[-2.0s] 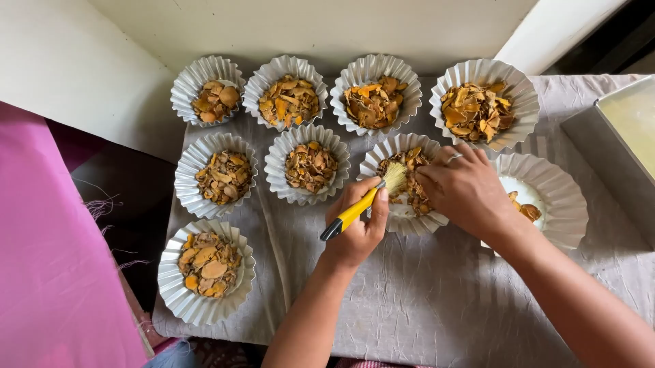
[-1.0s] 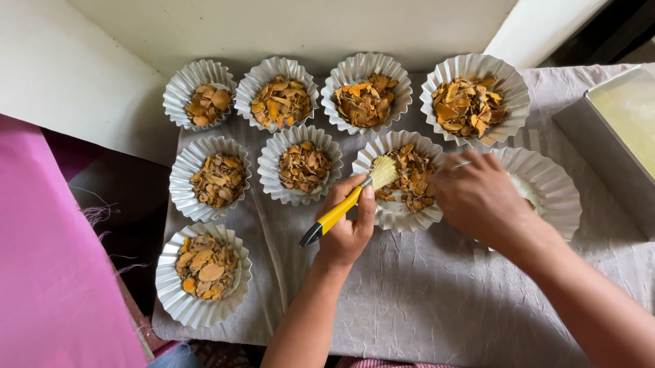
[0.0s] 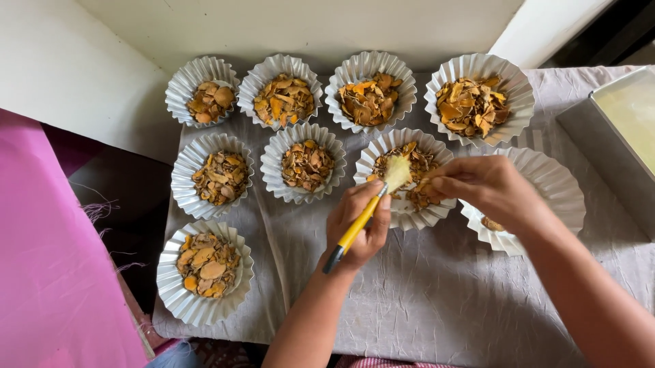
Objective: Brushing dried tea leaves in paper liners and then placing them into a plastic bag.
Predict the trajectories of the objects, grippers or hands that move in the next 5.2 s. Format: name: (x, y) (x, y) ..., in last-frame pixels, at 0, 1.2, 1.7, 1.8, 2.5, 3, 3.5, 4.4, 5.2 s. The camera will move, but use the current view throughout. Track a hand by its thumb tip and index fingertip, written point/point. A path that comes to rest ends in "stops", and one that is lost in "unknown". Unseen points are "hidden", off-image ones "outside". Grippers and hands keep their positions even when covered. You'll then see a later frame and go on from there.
yellow-handled brush: (368, 213) (359, 203) (385, 206) (377, 203) (347, 199) (358, 201) (343, 194) (354, 203) (348, 194)
dried orange-brown slice: hidden hidden (426, 155) (487, 182) (486, 189) hidden hidden hidden hidden
left hand: (388, 200)/(384, 186) (379, 191)/(371, 177) (404, 199)/(402, 188) (394, 196)/(389, 184) (363, 183)/(358, 170) (383, 195)/(381, 181) (362, 185)/(356, 170) (378, 195)/(373, 178) (369, 183)/(363, 167)
right hand: (439, 185)/(431, 184) (407, 171)/(410, 171) (429, 167)/(427, 145) (452, 180)/(447, 157) (394, 179)/(400, 176) (430, 174)/(421, 170) (470, 192)/(468, 171) (410, 174)/(410, 171) (442, 190)/(440, 168)

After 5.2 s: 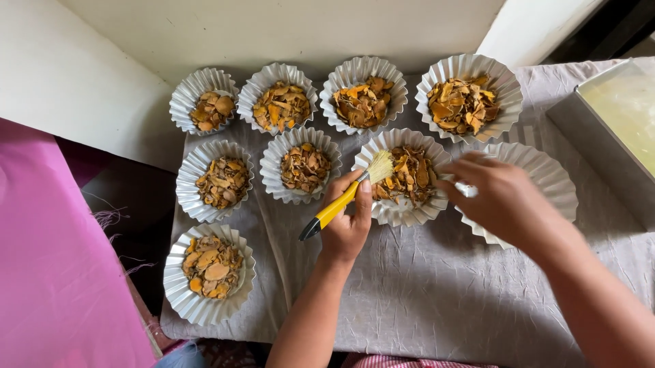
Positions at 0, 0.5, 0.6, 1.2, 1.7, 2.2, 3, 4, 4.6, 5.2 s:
yellow-handled brush: (346, 198) (349, 201) (344, 205) (354, 198) (354, 196) (357, 194) (342, 191) (360, 198) (353, 198) (360, 194)
thin dried brown sliver: hidden hidden hidden hidden hidden (404, 142) (377, 244) hidden hidden hidden
long dried orange slice: hidden hidden hidden hidden hidden hidden hidden (419, 174) (497, 184) (491, 184)
left hand: (366, 187)/(360, 172) (367, 187)/(361, 172) (364, 192)/(358, 176) (373, 189)/(367, 176) (372, 184)/(366, 172) (378, 186)/(375, 173) (361, 181)/(355, 168) (381, 189)/(377, 174) (373, 189)/(368, 174) (376, 182)/(370, 165)
right hand: (439, 191)/(436, 170) (401, 180)/(406, 176) (403, 173)/(403, 167) (492, 182)/(490, 178) (420, 199)/(427, 196) (415, 165)/(411, 158) (442, 232)/(450, 235) (420, 184)/(420, 169) (493, 195)/(495, 177) (404, 183)/(414, 185)

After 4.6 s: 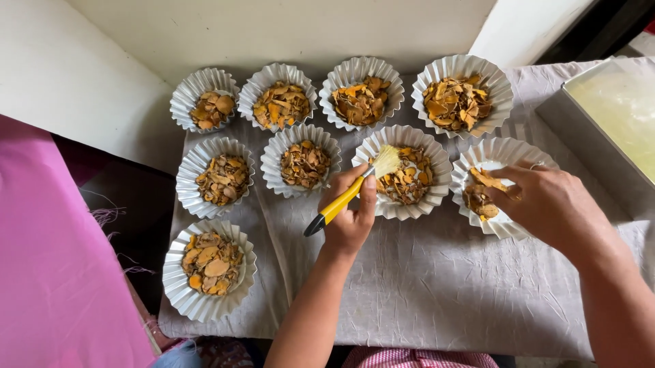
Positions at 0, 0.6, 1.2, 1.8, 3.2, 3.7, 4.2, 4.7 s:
yellow-handled brush: (351, 192) (357, 188) (345, 186) (338, 184) (336, 186) (334, 185) (339, 186) (352, 185)
left hand: (370, 183)/(365, 168) (372, 176)/(367, 160) (367, 180)/(366, 169) (359, 175)/(356, 162) (354, 177)/(352, 163) (350, 176)/(345, 158) (357, 178)/(351, 160) (371, 180)/(369, 165)
right hand: (484, 188)/(485, 171) (399, 180)/(408, 182) (428, 161)/(423, 151) (416, 185)/(417, 168) (470, 171)/(469, 160) (394, 190)/(397, 164) (397, 171)/(397, 165) (409, 167)/(405, 158)

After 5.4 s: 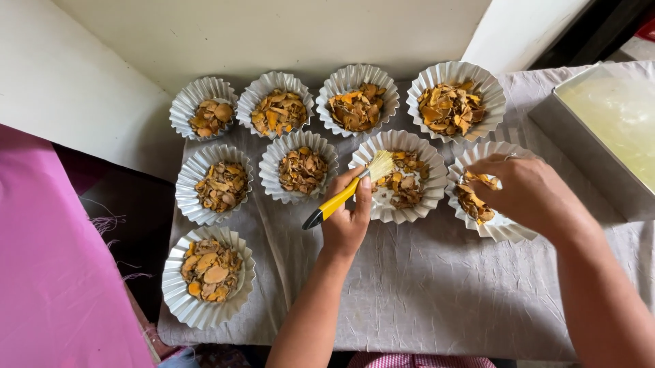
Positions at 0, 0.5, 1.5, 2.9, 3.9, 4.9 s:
yellow-handled brush: (348, 191) (348, 192) (341, 171) (329, 186) stops
left hand: (367, 185)/(361, 170) (365, 182)/(358, 168) (359, 164)/(359, 157) (349, 178)/(349, 169) stops
right hand: (467, 184)/(462, 169) (398, 194)/(400, 190) (408, 156)/(403, 146) (392, 162)/(389, 156) (439, 193)/(439, 171) (387, 178)/(390, 172)

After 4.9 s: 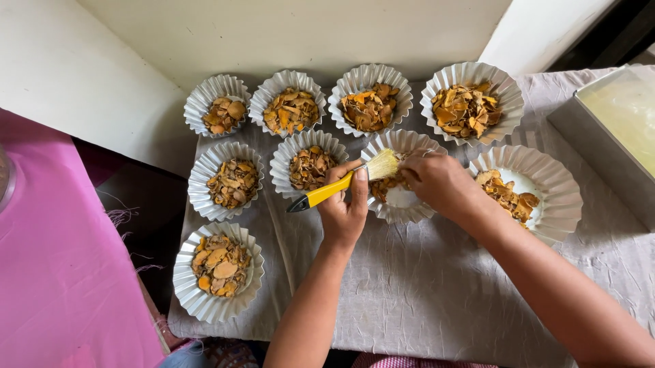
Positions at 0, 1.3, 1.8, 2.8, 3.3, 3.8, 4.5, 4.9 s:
left hand: (363, 175)/(361, 164) (363, 176)/(361, 166) (368, 176)/(365, 166) (361, 174)/(362, 165) (351, 173)/(347, 160) (360, 176)/(357, 164) (363, 175)/(363, 165) (362, 174)/(358, 163)
right hand: (401, 178)/(404, 172) (429, 186)/(429, 166) (406, 173)/(405, 167) (499, 192)/(490, 179) (385, 189)/(381, 174) (398, 170)/(396, 161) (494, 188)/(488, 163) (403, 198)/(403, 181)

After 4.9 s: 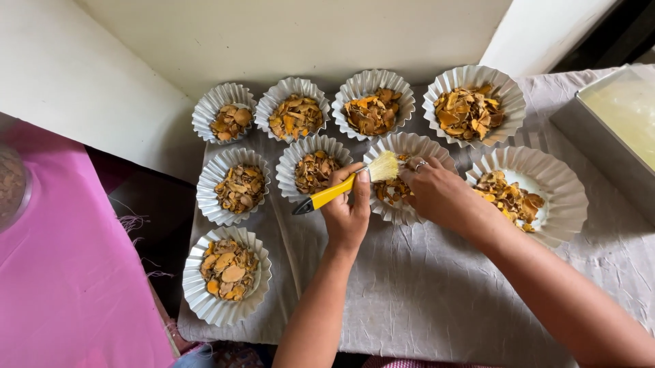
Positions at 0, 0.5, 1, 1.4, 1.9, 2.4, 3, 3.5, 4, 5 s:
pinch of dried orange flakes: hidden hidden (407, 161) (411, 158) (511, 188) hidden hidden hidden hidden hidden
right hand: (407, 200)/(407, 183) (382, 191)/(390, 189) (406, 163)/(405, 158) (419, 153)/(414, 147) (486, 191)/(487, 173) (414, 203)/(418, 192) (512, 239)/(502, 215) (415, 205)/(418, 176) (404, 182)/(403, 171) (389, 201)/(390, 193)

